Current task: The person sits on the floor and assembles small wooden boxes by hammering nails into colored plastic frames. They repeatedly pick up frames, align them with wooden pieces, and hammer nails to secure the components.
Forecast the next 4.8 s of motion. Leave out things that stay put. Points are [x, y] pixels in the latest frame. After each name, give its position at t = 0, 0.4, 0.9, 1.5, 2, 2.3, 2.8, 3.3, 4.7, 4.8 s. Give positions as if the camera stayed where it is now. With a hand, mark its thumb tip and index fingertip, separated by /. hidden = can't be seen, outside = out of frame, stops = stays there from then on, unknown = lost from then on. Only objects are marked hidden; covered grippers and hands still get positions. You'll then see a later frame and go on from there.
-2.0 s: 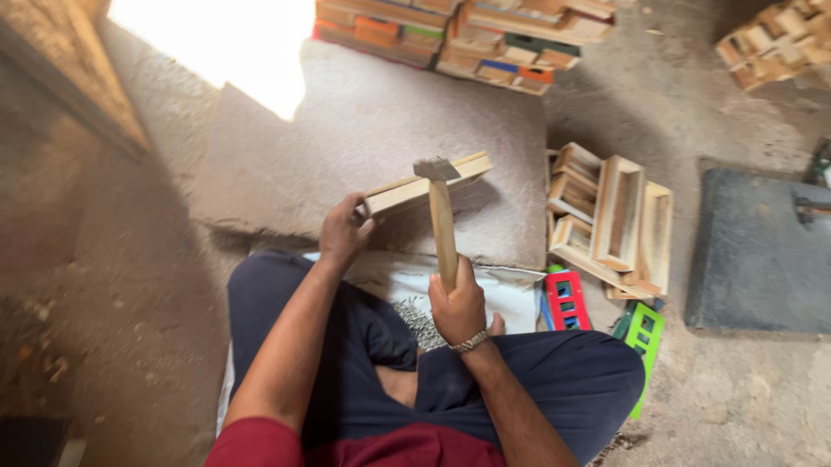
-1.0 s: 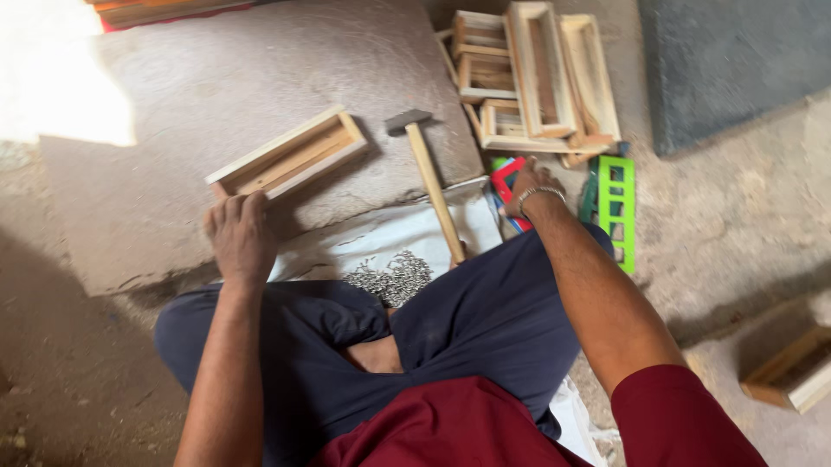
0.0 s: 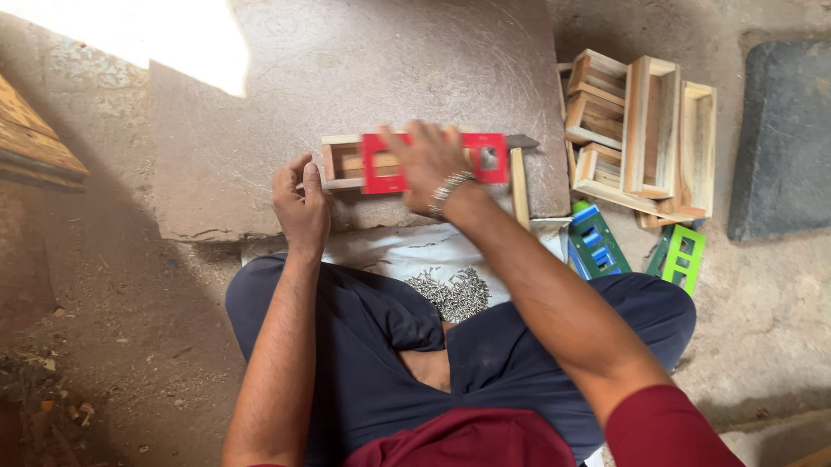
red plastic frame with cutouts: [434, 161] [403, 157] stops
left hand: [311, 165]/[312, 156] [321, 168]/[321, 161] [339, 180]/[324, 161] [341, 194]/[331, 129] [356, 200]/[322, 162] [360, 198]/[343, 183] [400, 252]/[403, 244] [447, 304]/[445, 295] [464, 122]/[466, 119] [464, 123]/[466, 121]
right hand: [420, 190]/[386, 131] [424, 158]/[466, 96] [437, 184]/[467, 111] [474, 181]/[456, 107] [460, 188]/[491, 104] [452, 189]/[493, 111] [502, 237]/[543, 178] [517, 269]/[551, 224] [523, 242]/[522, 217] [528, 235]/[522, 215]

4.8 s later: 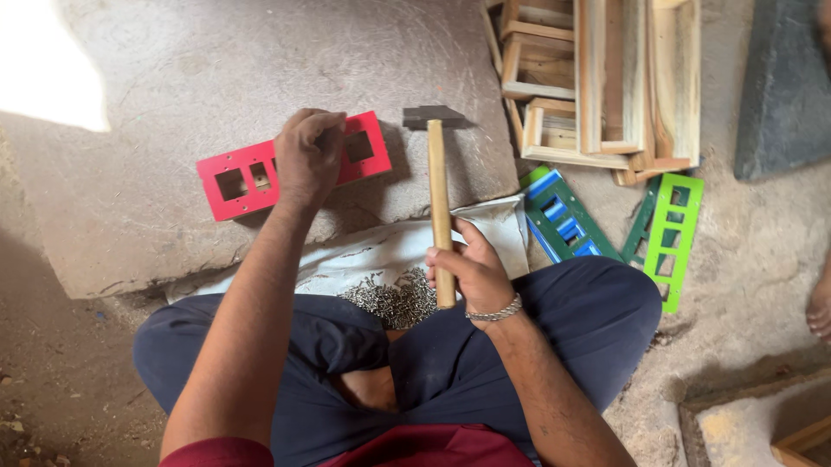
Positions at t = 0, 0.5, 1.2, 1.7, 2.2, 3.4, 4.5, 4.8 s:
wooden-handled hammer: [439, 201] [409, 197] [316, 192] [302, 193] [308, 196] [296, 207] [438, 251] [445, 268]
open wooden box: [296, 171] [296, 171] [296, 171] [296, 171] [296, 171] [296, 171] [331, 160] [339, 154]
red plastic frame with cutouts: [295, 166] [295, 166] [295, 166] [295, 166] [295, 166] [295, 166] [329, 153] [335, 149]
left hand: [339, 122]/[342, 119] [339, 129]/[340, 124] [331, 128]/[295, 92] [330, 127]/[288, 89] [330, 128]/[286, 88] [301, 134]/[276, 98] [275, 219]/[218, 130] [343, 244]/[311, 200]
right hand: [432, 251]/[434, 220] [426, 247]/[442, 206] [398, 243]/[403, 192] [397, 243]/[401, 194] [399, 245]/[402, 196] [396, 241]/[406, 198] [445, 237]/[460, 198] [448, 239]/[464, 203]

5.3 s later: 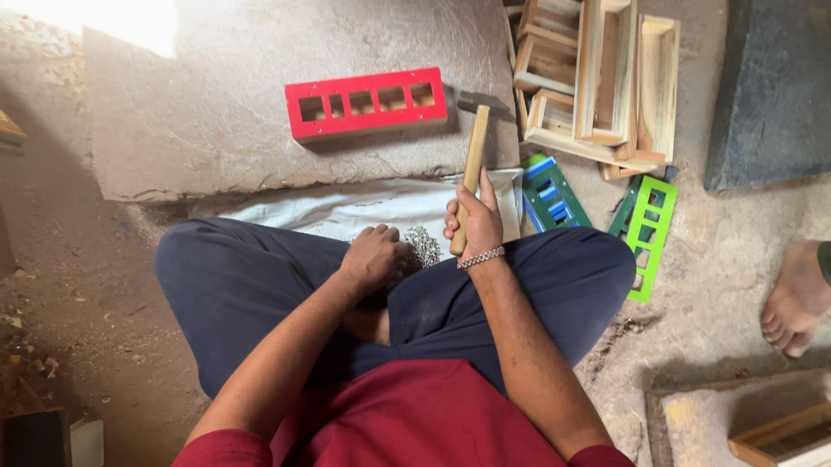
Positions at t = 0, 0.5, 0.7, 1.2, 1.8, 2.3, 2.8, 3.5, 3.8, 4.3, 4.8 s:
wooden-handled hammer: [473, 169] [469, 167] [468, 162] [466, 158] [466, 149] [382, 143] [341, 119] [341, 111] [335, 103] [331, 105] [339, 117]
left hand: [398, 260]/[400, 255] [396, 247]/[390, 244] [385, 214]/[384, 213] [297, 72]/[296, 68] [310, 75]/[311, 78] [309, 79]/[308, 79] [301, 80]/[283, 47] [302, 82]/[257, 36] [301, 81]/[253, 36] [300, 81]/[251, 39] [300, 80]/[245, 35]
right hand: [461, 188]/[475, 163] [456, 185]/[471, 160] [455, 186]/[470, 163] [452, 180]/[467, 155] [444, 188]/[475, 157] [389, 208]/[404, 165] [359, 177]/[362, 129] [362, 171]/[358, 121] [358, 169]/[356, 121] [356, 168]/[351, 117] [362, 178]/[354, 128]

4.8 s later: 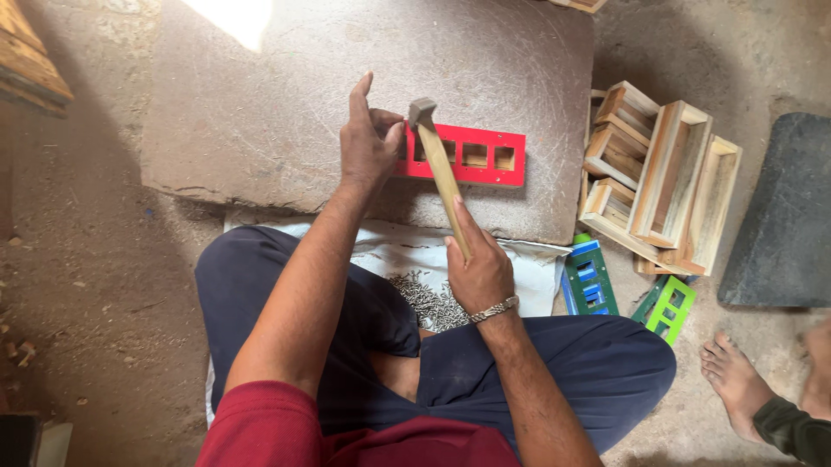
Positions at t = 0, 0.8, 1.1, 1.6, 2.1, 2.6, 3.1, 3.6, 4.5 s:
wooden-handled hammer: [444, 179] [435, 152] [428, 168] [557, 219] [564, 231] [560, 231] [534, 221] [515, 225] [526, 225]
open wooden box: [443, 157] [443, 157] [443, 157] [449, 158] [445, 154] [443, 156] [390, 159] stops
red plastic frame with cutouts: [443, 153] [443, 153] [443, 153] [449, 154] [447, 147] [446, 151] [394, 155] stops
left hand: [400, 122]/[364, 67] [373, 120]/[350, 63] [373, 121]/[357, 69] [417, 177]/[441, 114] [466, 254]/[463, 199] [449, 189]/[459, 117] [444, 325]/[455, 299] [450, 317]/[446, 310] [459, 235]/[463, 225]
right hand: [449, 244]/[459, 196] [441, 225]/[457, 181] [434, 228]/[449, 188] [527, 266]/[568, 232] [538, 257]/[567, 234] [533, 261]/[564, 234] [515, 267]/[542, 236] [501, 274]/[526, 237] [509, 271]/[534, 236]

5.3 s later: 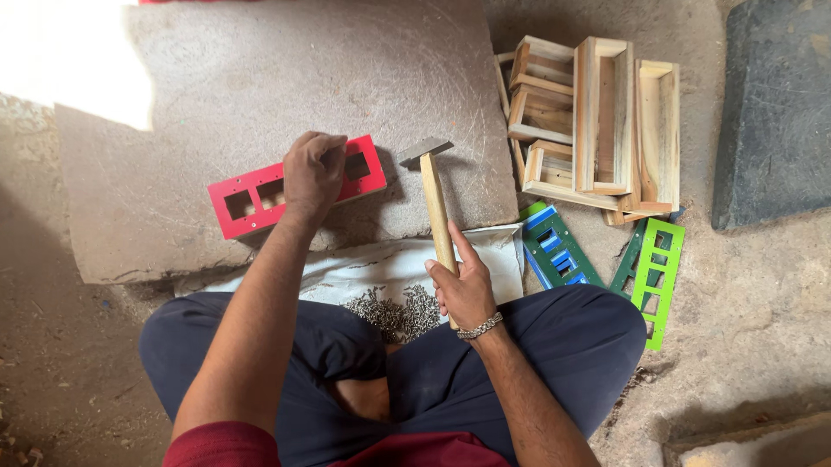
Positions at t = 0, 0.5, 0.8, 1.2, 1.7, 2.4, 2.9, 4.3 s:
wooden-handled hammer: [438, 221] [411, 213] [393, 193] [375, 193] [379, 192] [378, 182] [381, 191] [507, 77]
left hand: [342, 143]/[344, 141] [339, 148]/[342, 146] [334, 147]/[324, 124] [334, 149]/[303, 115] [333, 146]/[297, 108] [333, 149]/[292, 107] [331, 150]/[290, 107] [301, 147]/[275, 103]
right hand: [428, 265]/[451, 222] [416, 274]/[433, 228] [404, 260]/[418, 211] [393, 253]/[397, 204] [393, 251]/[398, 202] [394, 250]/[399, 202] [400, 258]/[406, 209] [439, 234]/[484, 191]

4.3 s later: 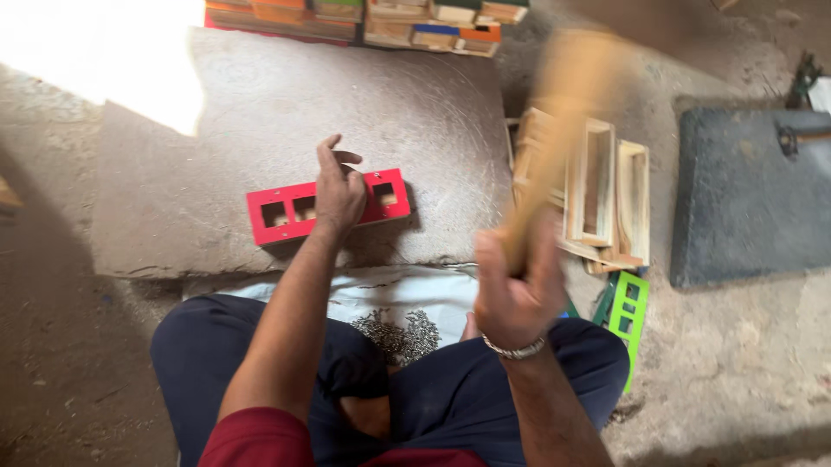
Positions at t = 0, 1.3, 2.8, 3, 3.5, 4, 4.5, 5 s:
wooden-handled hammer: [561, 136] [468, 264] [455, 265] [454, 260] [448, 260] [404, 254] [308, 229] [310, 215]
open wooden box: [330, 211] [330, 211] [330, 211] [330, 211] [318, 211] [315, 208] [304, 209] [304, 209]
red plastic frame with cutouts: [328, 206] [328, 206] [328, 206] [328, 206] [317, 206] [314, 205] [303, 205] [303, 205]
left hand: [351, 170]/[336, 129] [397, 178]/[387, 149] [290, 220]/[291, 211] [253, 194]/[257, 184] [263, 191]/[262, 196] [265, 191]/[265, 195] [260, 193]/[237, 168] [260, 194]/[224, 167]
right hand: [489, 250]/[531, 219] [455, 290]/[471, 265] [442, 288]/[450, 266] [442, 290]/[451, 266] [446, 278]/[448, 257] [398, 305]/[421, 260] [325, 285]/[323, 239] [330, 272]/[331, 228]

